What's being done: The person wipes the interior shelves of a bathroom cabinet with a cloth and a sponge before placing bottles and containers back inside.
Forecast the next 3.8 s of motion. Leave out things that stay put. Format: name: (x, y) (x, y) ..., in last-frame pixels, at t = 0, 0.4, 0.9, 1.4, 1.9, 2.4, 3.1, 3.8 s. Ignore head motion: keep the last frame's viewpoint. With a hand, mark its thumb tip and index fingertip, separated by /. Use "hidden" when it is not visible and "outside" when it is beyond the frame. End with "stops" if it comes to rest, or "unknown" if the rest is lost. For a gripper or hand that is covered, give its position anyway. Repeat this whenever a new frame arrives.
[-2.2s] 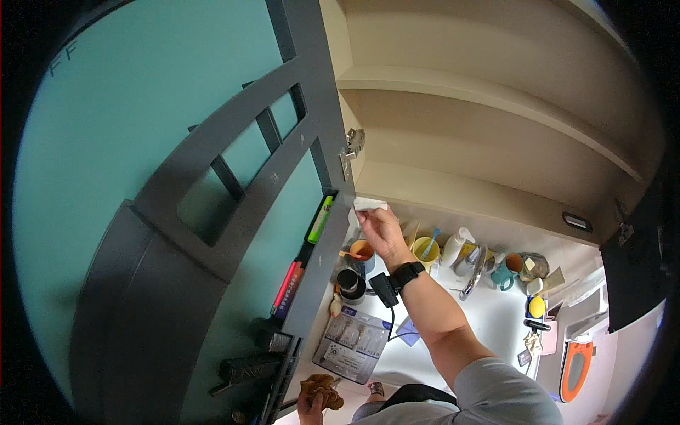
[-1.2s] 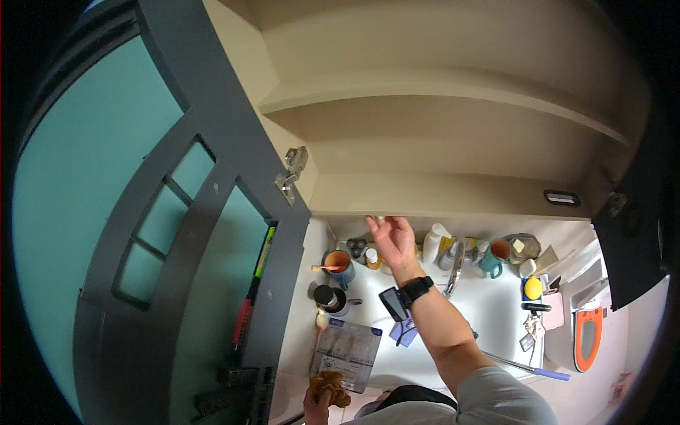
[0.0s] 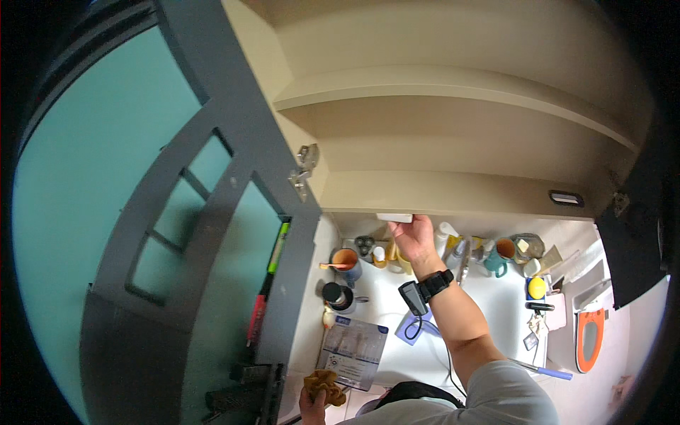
white sponge: (394, 218) (510, 222) (503, 231) (536, 226) (562, 221) (514, 222) (563, 252) (570, 184)
mustard yellow cloth: (324, 388) (346, 384) (348, 379) (344, 382) (371, 377) (372, 379) (385, 373) (386, 371)
left hand: (325, 389)/(321, 376) (348, 385)/(345, 373) (344, 380)/(342, 370) (340, 383)/(341, 375) (370, 391)/(365, 378) (372, 393)/(364, 378) (379, 387)/(384, 377) (385, 373)/(381, 365)
right hand: (412, 200)/(402, 195) (521, 206)/(510, 197) (519, 222)/(508, 213) (465, 192)/(454, 192) (572, 214)/(570, 202) (531, 210)/(528, 200) (573, 262)/(570, 250) (574, 187)/(573, 170)

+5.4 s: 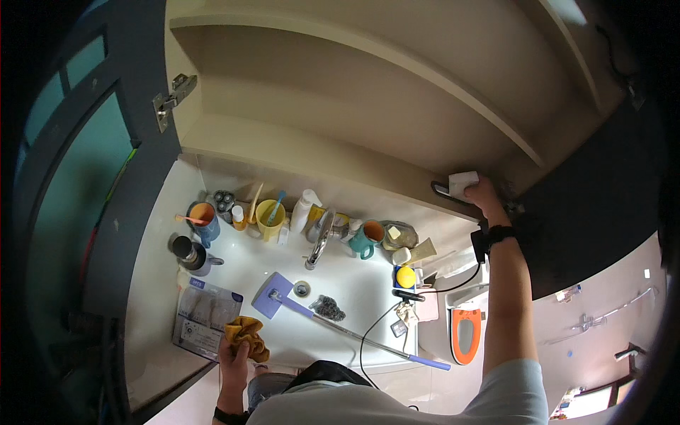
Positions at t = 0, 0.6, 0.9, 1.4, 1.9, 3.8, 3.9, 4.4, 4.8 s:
white sponge: (462, 185) (448, 174) (446, 172) (460, 179) (462, 179) (445, 272) (445, 275) (446, 325) (465, 387)
mustard yellow cloth: (246, 338) (228, 349) (221, 351) (222, 352) (224, 351) (253, 340) (256, 339) (316, 320) (330, 316)
left hand: (243, 340)/(239, 325) (227, 348)/(221, 334) (223, 352)/(214, 337) (222, 355)/(213, 340) (222, 354)/(214, 340) (251, 342)/(245, 328) (253, 342)/(248, 328) (315, 323)/(314, 309) (329, 312)/(332, 302)
right hand: (464, 187)/(462, 174) (451, 177)/(453, 170) (456, 173)/(458, 169) (467, 181)/(467, 168) (461, 181)/(459, 171) (447, 268)/(434, 263) (446, 271)/(433, 266) (424, 333)/(430, 312) (460, 395)/(472, 383)

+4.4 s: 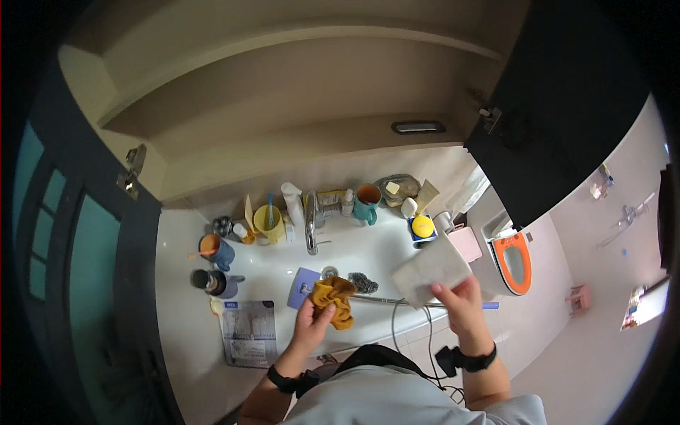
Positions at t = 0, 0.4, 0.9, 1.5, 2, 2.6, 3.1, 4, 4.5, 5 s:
white sponge: (430, 272) (503, 332) (449, 286) stops
mustard yellow cloth: (334, 301) (349, 292) (333, 303) (359, 295) (385, 286) (427, 153) (429, 145) (429, 130) (449, 145) (439, 144)
left hand: (332, 303)/(329, 290) (346, 289)/(348, 278) (331, 301)/(331, 289) (347, 290)/(352, 277) (338, 277)/(337, 268) (299, 312)/(293, 300) (318, 317)/(314, 306) (307, 327)/(304, 318) (292, 343)/(286, 335) (287, 361)/(279, 353)
right hand: (433, 284)/(437, 258) (504, 339)/(515, 322) (456, 295)/(464, 280) (416, 283)/(418, 271) (411, 258)/(403, 257) (427, 131)/(434, 131) (408, 130)/(412, 131) (391, 137)/(395, 134) (421, 132)/(424, 127) (423, 129)/(424, 120)

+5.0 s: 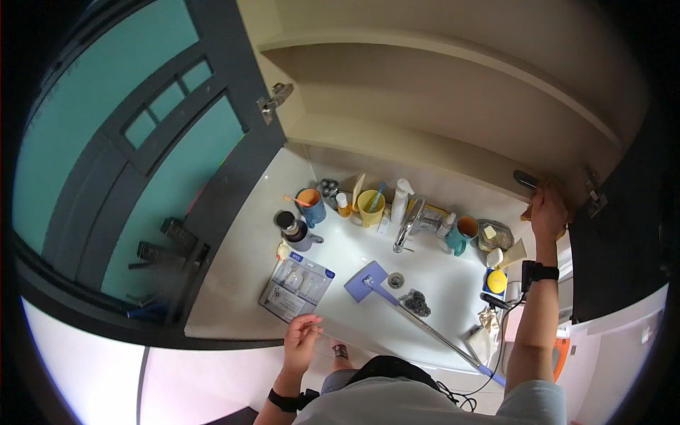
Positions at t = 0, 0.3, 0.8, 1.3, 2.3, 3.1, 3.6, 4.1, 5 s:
mustard yellow cloth: (544, 205) (505, 191) (408, 306) (400, 304) (438, 294) (393, 300) (398, 290) (405, 289) (384, 301)
clear cylindrical container with black lid: (290, 224) (290, 224) (290, 224) (290, 224) (316, 245) (354, 295) (348, 288) (398, 300) (370, 256)
left hand: (314, 326)/(312, 315) (330, 323)/(327, 310) (412, 315)/(416, 300) (359, 285)/(361, 271) (334, 253)/(309, 227) (395, 310)/(396, 289) (396, 301)/(400, 279) (409, 315)/(401, 277) (344, 243)/(360, 207)
right hand: (536, 185)/(540, 177) (494, 181)/(495, 174) (413, 307)/(419, 288) (411, 288)/(413, 278) (439, 286)/(443, 283) (392, 265)/(393, 264) (405, 285)/(412, 273) (424, 255)/(392, 251) (415, 268)/(390, 265)

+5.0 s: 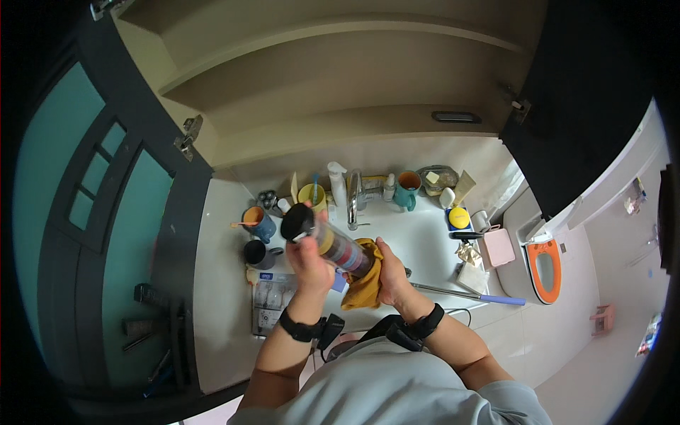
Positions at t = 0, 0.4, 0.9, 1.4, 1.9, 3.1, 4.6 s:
mustard yellow cloth: (363, 279) (383, 251) (394, 268) (361, 271) (382, 208) (372, 100) (372, 100)
clear cylindrical container with black lid: (329, 242) (340, 238) (345, 256) (310, 246) (292, 262) outside hidden
left hand: (300, 240)/(302, 203) (296, 228)/(289, 207) (313, 245)/(305, 212) (276, 223)/(262, 218) (280, 251)/(249, 244) (279, 281)/(239, 272) (281, 314)/(253, 307)
right hand: (377, 237)/(353, 245) (408, 231)/(388, 227) (389, 228)/(372, 240) (358, 258)/(355, 241) (374, 181)/(376, 177) (158, 19)/outside outside

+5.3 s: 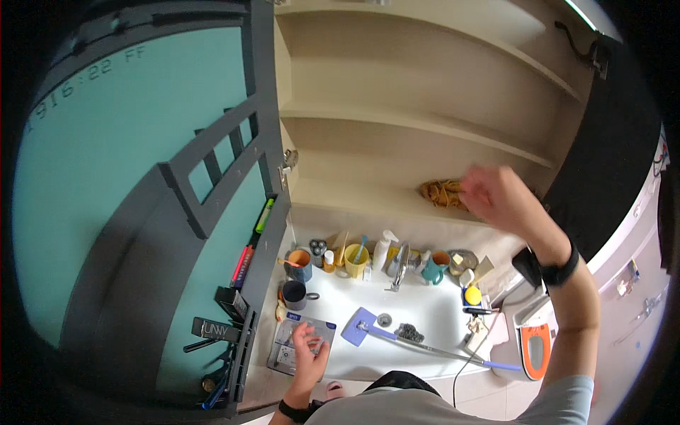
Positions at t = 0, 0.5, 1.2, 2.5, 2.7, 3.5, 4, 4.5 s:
mustard yellow cloth: (446, 193) (446, 193) (446, 193) (446, 193) (446, 193) (453, 195) (396, 321) (432, 292)
cream and yellow squeeze tube: (340, 249) (340, 249) (340, 249) (335, 313) (320, 321) (348, 316) (378, 303) (385, 316)
left hand: (327, 342)/(305, 322) (351, 340)/(339, 319) (341, 361)/(327, 344) (353, 339)/(348, 326) (350, 344)/(340, 334) (378, 341)/(364, 327) (397, 339)/(388, 313) (397, 345)/(388, 316)
right hand: (473, 195)/(473, 189) (477, 330)/(481, 325) (336, 275)/(339, 254) (410, 303)/(407, 284) (462, 301)/(462, 296) (450, 200)/(454, 191) (394, 332)/(387, 311) (428, 285)/(414, 282)

